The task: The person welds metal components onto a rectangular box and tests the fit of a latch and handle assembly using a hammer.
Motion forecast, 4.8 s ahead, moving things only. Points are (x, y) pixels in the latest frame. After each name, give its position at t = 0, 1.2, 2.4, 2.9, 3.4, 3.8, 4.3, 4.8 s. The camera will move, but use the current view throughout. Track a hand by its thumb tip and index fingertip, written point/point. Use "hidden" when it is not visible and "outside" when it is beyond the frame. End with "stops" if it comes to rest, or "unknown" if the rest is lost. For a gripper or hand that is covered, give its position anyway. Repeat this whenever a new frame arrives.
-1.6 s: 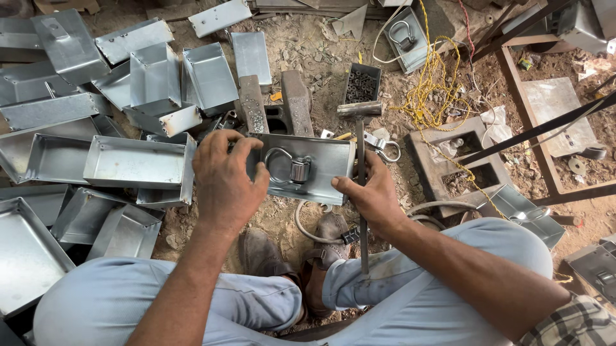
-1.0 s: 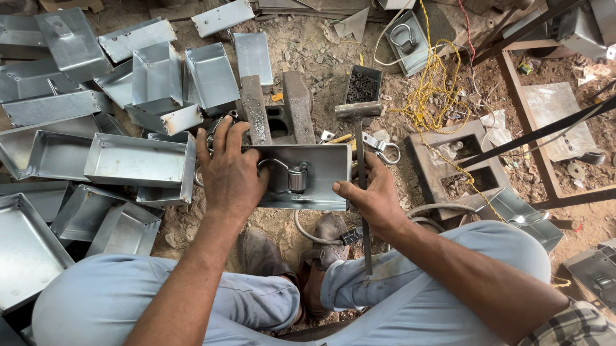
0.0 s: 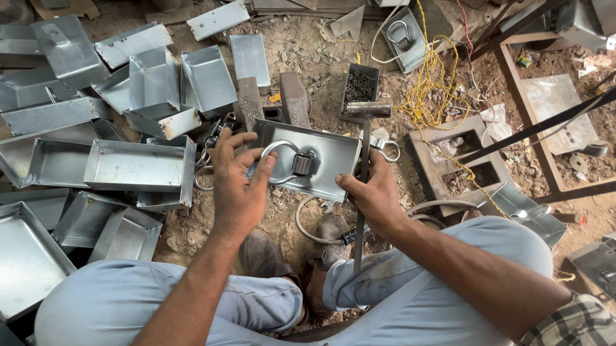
metal box with ring latch: (303, 161) (303, 156) (281, 178) (251, 176) (256, 175) (256, 176) (255, 176) (280, 185)
hammer with tubular steel head: (364, 171) (366, 165) (349, 192) (349, 219) (309, 253) (311, 221) (342, 205) (347, 187)
left hand: (278, 162)/(275, 164) (283, 166)/(276, 170) (267, 168)/(260, 173) (238, 159)/(232, 169) (246, 162)/(239, 176) (242, 162)/(240, 177) (241, 160)/(237, 174) (263, 174)/(263, 178)
right hand: (339, 177)/(351, 157) (330, 184)/(356, 158) (321, 187)/(323, 178) (337, 226)/(327, 216) (303, 253)/(290, 245) (303, 236)/(292, 225) (327, 215)/(326, 210) (329, 180)/(328, 173)

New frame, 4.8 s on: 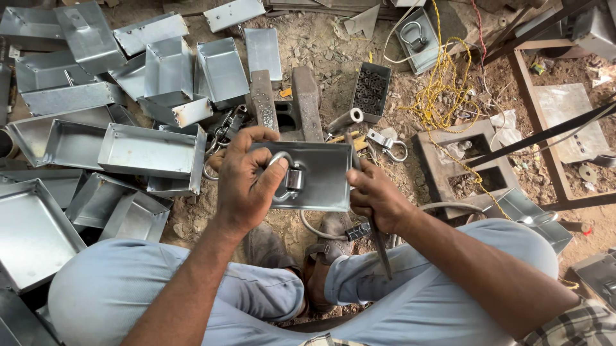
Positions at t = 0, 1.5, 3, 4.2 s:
metal box with ring latch: (296, 177) (334, 161) (320, 185) (323, 224)
hammer with tubular steel head: (362, 183) (402, 152) (374, 179) (355, 189)
left hand: (283, 165)/(282, 169) (265, 180)/(289, 177) (325, 204)/(315, 142) (331, 204)/(320, 162)
right hand: (345, 174)/(343, 168) (390, 156)/(382, 138) (361, 173)/(352, 161) (332, 217)/(334, 175)

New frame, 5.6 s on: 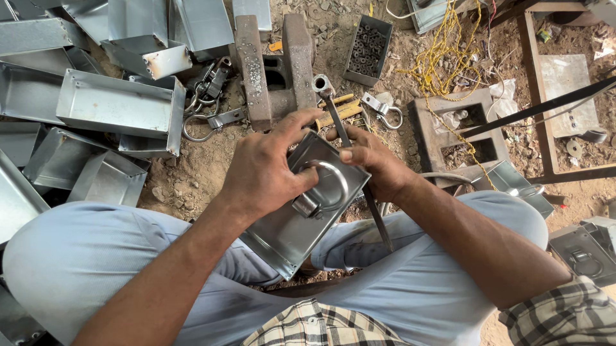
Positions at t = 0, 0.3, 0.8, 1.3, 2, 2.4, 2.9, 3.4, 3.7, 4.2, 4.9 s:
metal box with ring latch: (304, 205) (317, 174) (350, 154) (359, 164) (279, 114) (280, 122) (281, 137) (288, 144) (295, 143) (258, 107) (257, 92)
hammer with tubular steel head: (352, 154) (368, 148) (404, 124) (401, 118) (410, 109) (392, 131) (418, 129) (391, 150) (375, 139) (371, 150) (365, 140)
left hand: (317, 170)/(317, 112) (297, 160)/(309, 153) (303, 227)/(308, 184) (326, 188)/(314, 199) (322, 188)/(272, 169) (318, 193)/(275, 174) (312, 214)/(269, 177) (314, 243)/(264, 191) (309, 208)/(267, 176) (205, 84)/(228, 121) (185, 72)/(214, 81)
right hand: (347, 155)/(330, 137) (371, 137)/(341, 125) (416, 121)/(380, 106) (417, 122)/(380, 103) (419, 101)/(391, 113) (387, 117)/(373, 132) (396, 133)/(381, 111) (385, 151)/(369, 131) (354, 155)/(360, 113) (344, 147)/(353, 116) (352, 135)/(349, 116)

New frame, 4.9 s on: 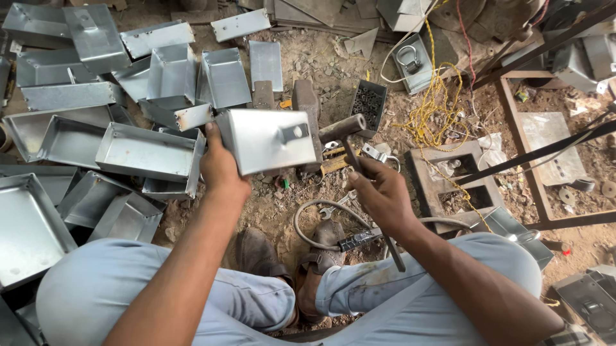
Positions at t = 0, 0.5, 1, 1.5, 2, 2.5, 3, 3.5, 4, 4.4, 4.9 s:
metal box with ring latch: (269, 141) (268, 143) (273, 144) (273, 144) (274, 144) (271, 146) (279, 145) (274, 147) (278, 142) (298, 118) (295, 129)
hammer with tubular steel head: (365, 183) (368, 156) (335, 147) (334, 155) (352, 154) (323, 160) (342, 150) (344, 141) (352, 149) (379, 142) (342, 160)
left hand: (210, 126)/(233, 133) (220, 142)/(237, 143) (224, 144)/(244, 150) (225, 145)/(242, 149) (226, 147)/(241, 150) (228, 148)/(243, 150) (227, 147)/(242, 151) (225, 149)/(239, 151) (251, 135)/(250, 144) (303, 147)/(288, 132) (289, 162)/(292, 165)
right hand: (353, 178)/(349, 161) (362, 156)/(358, 134) (326, 147)/(323, 127) (330, 152)/(326, 126) (330, 146)/(328, 126) (326, 143)/(320, 118) (334, 146)/(326, 116) (336, 135)/(330, 103) (344, 143)/(348, 116) (371, 134)/(377, 106) (333, 156)/(329, 128)

